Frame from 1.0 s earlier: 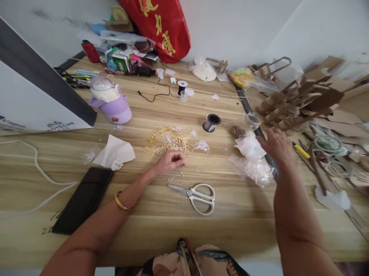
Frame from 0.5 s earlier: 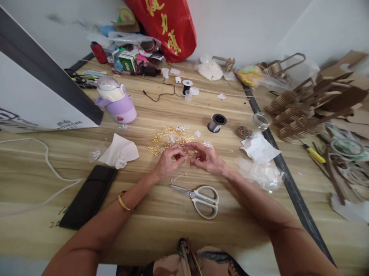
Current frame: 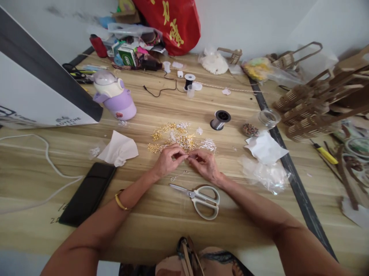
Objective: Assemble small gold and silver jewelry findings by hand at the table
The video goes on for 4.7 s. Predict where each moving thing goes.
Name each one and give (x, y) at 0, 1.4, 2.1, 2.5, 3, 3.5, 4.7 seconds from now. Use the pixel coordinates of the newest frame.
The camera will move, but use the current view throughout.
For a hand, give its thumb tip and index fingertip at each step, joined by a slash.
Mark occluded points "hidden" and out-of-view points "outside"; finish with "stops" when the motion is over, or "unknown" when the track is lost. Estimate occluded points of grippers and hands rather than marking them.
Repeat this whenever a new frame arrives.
left hand: (188, 156)/(186, 159) (189, 155)/(186, 158) (182, 147)/(184, 147) (187, 148)/(186, 149) (186, 147)/(186, 149) (186, 142)/(184, 143) (188, 144)/(185, 143)
right hand: (189, 160)/(187, 159) (192, 158)/(190, 158) (198, 151)/(197, 152) (200, 148)/(199, 151) (198, 149)/(198, 151) (197, 149)/(196, 151) (195, 151)/(195, 153)

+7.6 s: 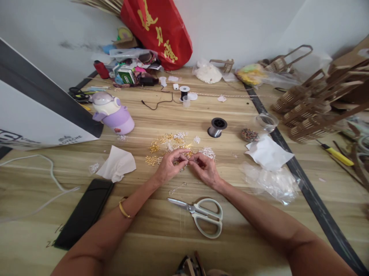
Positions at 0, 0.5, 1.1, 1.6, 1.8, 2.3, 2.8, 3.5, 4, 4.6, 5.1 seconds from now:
left hand: (189, 163)/(191, 152) (190, 163)/(191, 153) (188, 162)/(191, 152) (189, 162)/(189, 162) stops

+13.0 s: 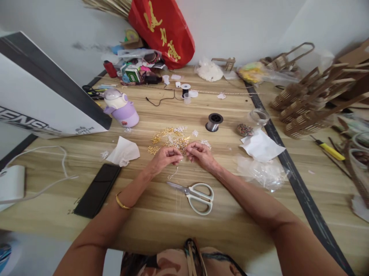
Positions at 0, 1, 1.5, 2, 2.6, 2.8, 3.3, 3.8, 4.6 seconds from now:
left hand: (184, 158)/(182, 158) (177, 158)/(178, 158) (175, 158)/(174, 160) (173, 159)/(172, 160) (172, 157)/(171, 158) stops
right hand: (188, 149)/(187, 150) (184, 154)/(183, 155) (184, 154)/(183, 155) (184, 153)/(184, 154) (187, 159)/(183, 159) (186, 161)/(186, 162) (189, 160)/(188, 162) (200, 155)/(196, 157) (201, 152)/(198, 154)

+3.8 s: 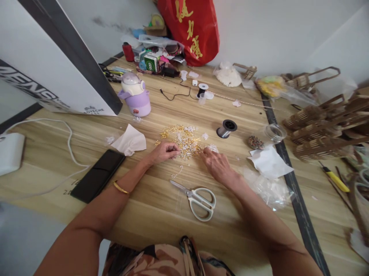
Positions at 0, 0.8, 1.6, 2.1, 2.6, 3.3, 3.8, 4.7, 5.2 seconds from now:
left hand: (180, 153)/(178, 154) (181, 154)/(178, 154) (181, 154)/(178, 154) (180, 154)/(178, 154) (180, 153)/(179, 154) (186, 159)/(185, 160) (190, 164)/(190, 165) (192, 166)/(193, 166) (194, 166)/(195, 166)
right hand: (209, 159)/(203, 160) (210, 156)/(206, 158) (210, 157)/(207, 159) (205, 160)/(203, 163) (204, 164)/(204, 167) (212, 154)/(211, 155) (222, 149)/(218, 148) (222, 149)/(218, 150) (221, 149)/(218, 151)

